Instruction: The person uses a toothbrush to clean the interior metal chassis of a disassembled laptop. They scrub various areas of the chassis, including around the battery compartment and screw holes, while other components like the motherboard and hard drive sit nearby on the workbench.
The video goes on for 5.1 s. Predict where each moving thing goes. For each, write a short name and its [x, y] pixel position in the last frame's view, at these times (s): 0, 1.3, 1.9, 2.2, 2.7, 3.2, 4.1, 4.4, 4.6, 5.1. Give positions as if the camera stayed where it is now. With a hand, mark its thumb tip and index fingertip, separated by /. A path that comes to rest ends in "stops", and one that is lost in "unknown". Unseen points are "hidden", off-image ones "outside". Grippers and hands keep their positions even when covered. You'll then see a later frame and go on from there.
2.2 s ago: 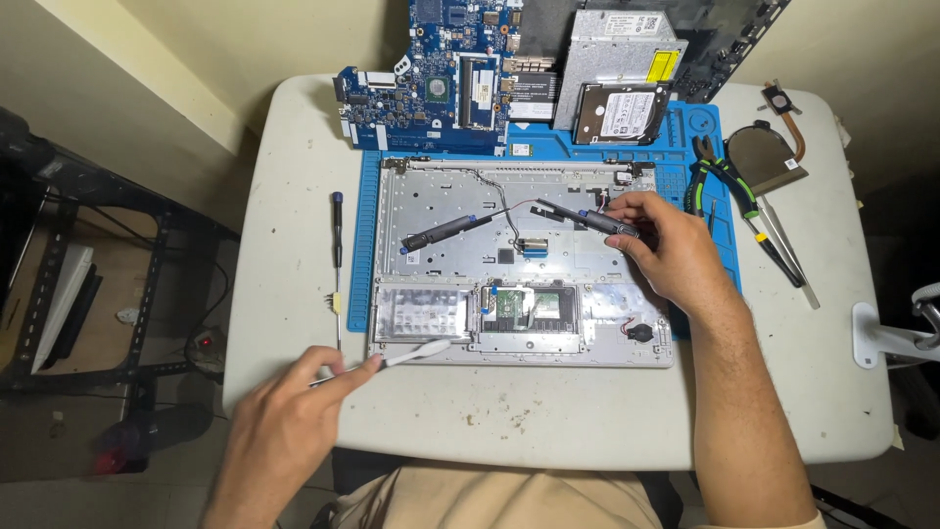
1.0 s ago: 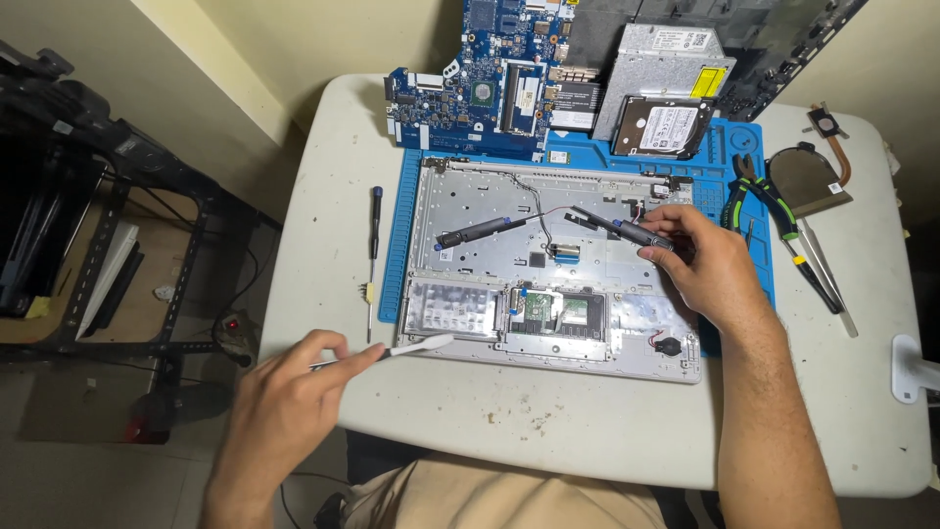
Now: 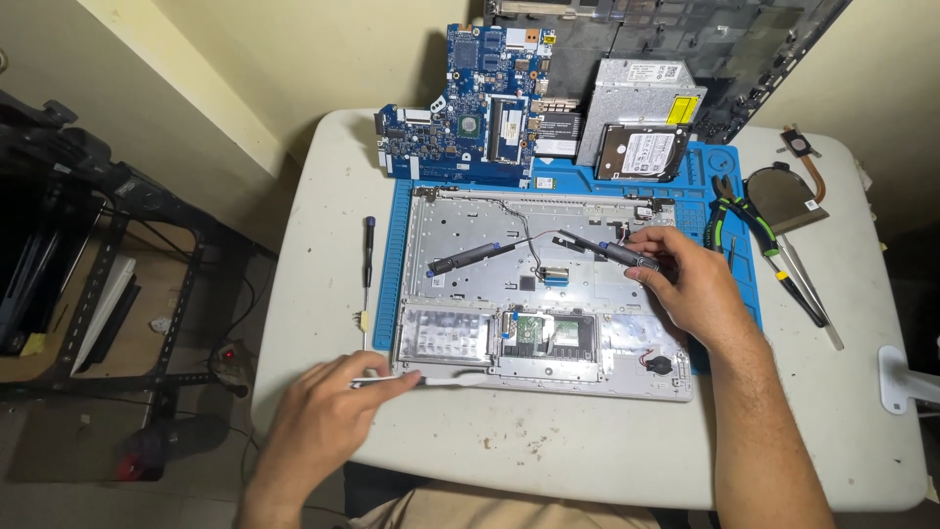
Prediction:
white and black toothbrush: [429, 381] [442, 322] [432, 324] [439, 321] [443, 316] [440, 314] [420, 315] [446, 312] [410, 311] [413, 311]
left hand: [354, 391]/[409, 376] [380, 332]/[422, 311] [370, 341]/[416, 322] [386, 337]/[422, 317] [372, 330]/[427, 311] [386, 329]/[422, 322] [363, 328]/[408, 311] [381, 326]/[433, 307] [366, 329]/[397, 311] [369, 334]/[400, 316]

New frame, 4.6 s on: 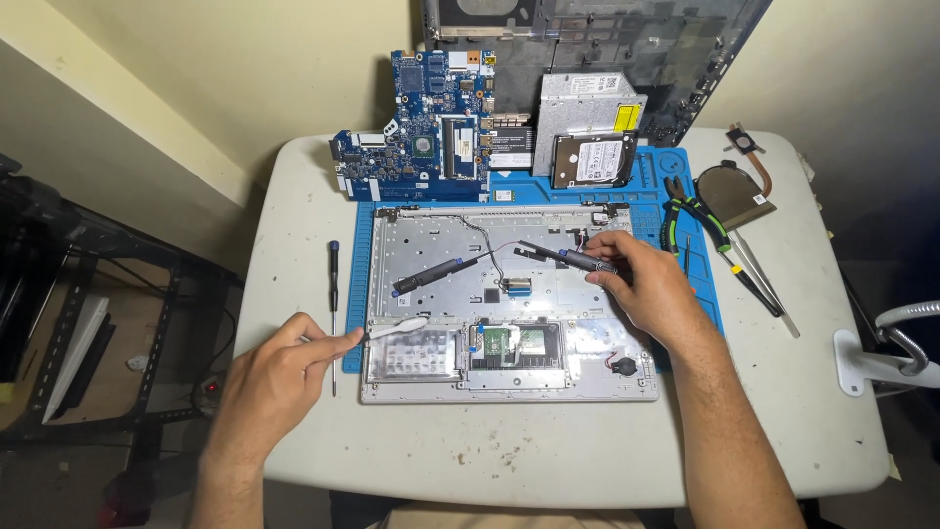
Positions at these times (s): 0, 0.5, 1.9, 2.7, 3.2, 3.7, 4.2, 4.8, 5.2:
white and black toothbrush: [376, 332] [379, 332] [390, 332] [416, 271] [397, 265] [354, 373] [358, 403] [368, 404] [367, 404]
black laptop speaker bar: [582, 260] [581, 261] [581, 260] [581, 261] [581, 269] [588, 380] [591, 383] [602, 375] [603, 377]
black laptop speaker bar: [427, 275] [427, 275] [427, 275] [430, 274] [422, 280] [400, 393] [413, 395] [426, 392] [423, 393]
left hand: [332, 353]/[363, 333] [336, 358]/[366, 337] [354, 359]/[372, 334] [410, 289]/[409, 273] [387, 285]/[396, 277] [374, 407]/[370, 389] [376, 406]/[376, 390] [369, 396]/[382, 381] [380, 402]/[387, 383]
right hand: [590, 279]/[591, 247] [590, 278]/[590, 247] [589, 279]/[591, 248] [588, 275]/[589, 243] [602, 283]/[601, 253] [603, 400]/[603, 367] [599, 401]/[602, 373] [617, 401]/[621, 359] [627, 414]/[628, 363]

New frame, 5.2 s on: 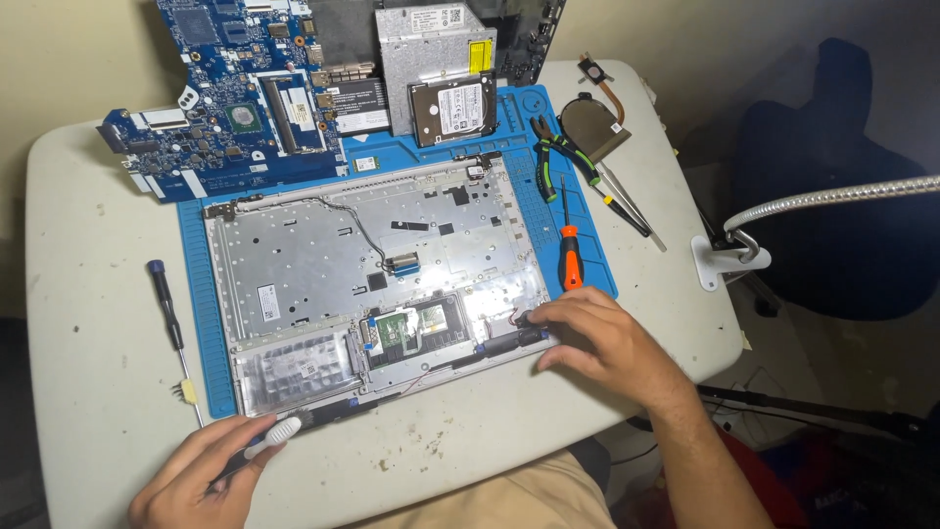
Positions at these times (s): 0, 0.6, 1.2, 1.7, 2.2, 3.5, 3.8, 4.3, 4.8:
white and black toothbrush: [256, 450] [258, 449] [254, 452] [255, 453] [254, 445] [281, 445] [241, 452] [260, 447] [265, 456]
left hand: [272, 441]/[274, 417] [280, 438]/[276, 417] [278, 438]/[273, 424] [281, 442]/[273, 424] [279, 439]/[268, 422] [239, 464]/[272, 419] [269, 447]/[252, 434] [227, 469]/[248, 436] [211, 479]/[248, 441]
right hand: [541, 370]/[532, 320] [536, 358]/[532, 330] [533, 354]/[529, 333] [504, 366]/[497, 343] [539, 368]/[535, 328] [402, 396]/[374, 398] [398, 399]/[368, 401] [393, 401]/[371, 402] [377, 414]/[334, 411]

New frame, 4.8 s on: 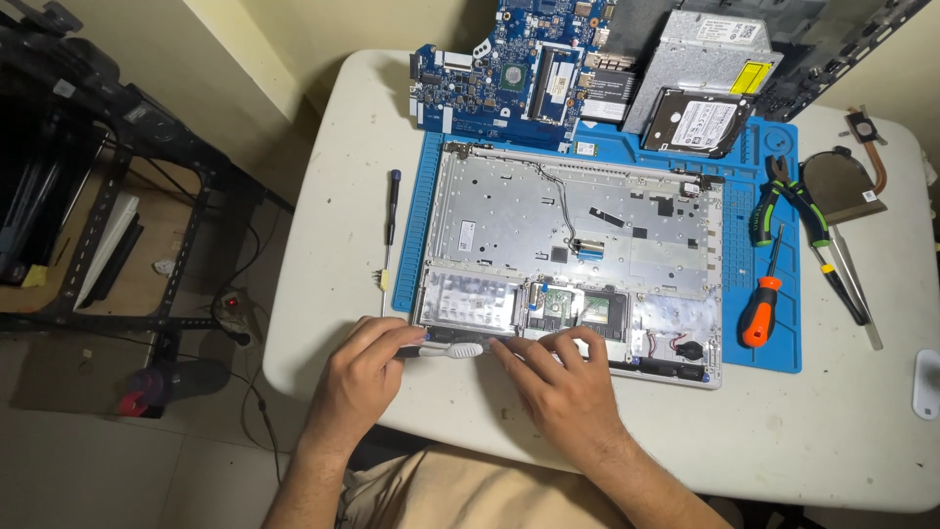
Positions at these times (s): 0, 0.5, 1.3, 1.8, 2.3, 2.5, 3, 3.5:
white and black toothbrush: [425, 351] [416, 349] [482, 380] [487, 374] [485, 375] [485, 377] [487, 395] [478, 392]
left hand: [381, 349]/[419, 333] [386, 354]/[418, 334] [462, 358]/[485, 343] [481, 351]/[486, 340] [484, 351]/[489, 341] [484, 364]/[487, 342] [514, 394]/[482, 378] [504, 389]/[475, 369]
right hand: [521, 361]/[494, 340] [524, 360]/[494, 342] [638, 384]/[650, 363] [655, 372]/[651, 361] [645, 368]/[657, 362] [658, 359]/[676, 339] [725, 271]/[750, 240] [691, 130]/[706, 79]

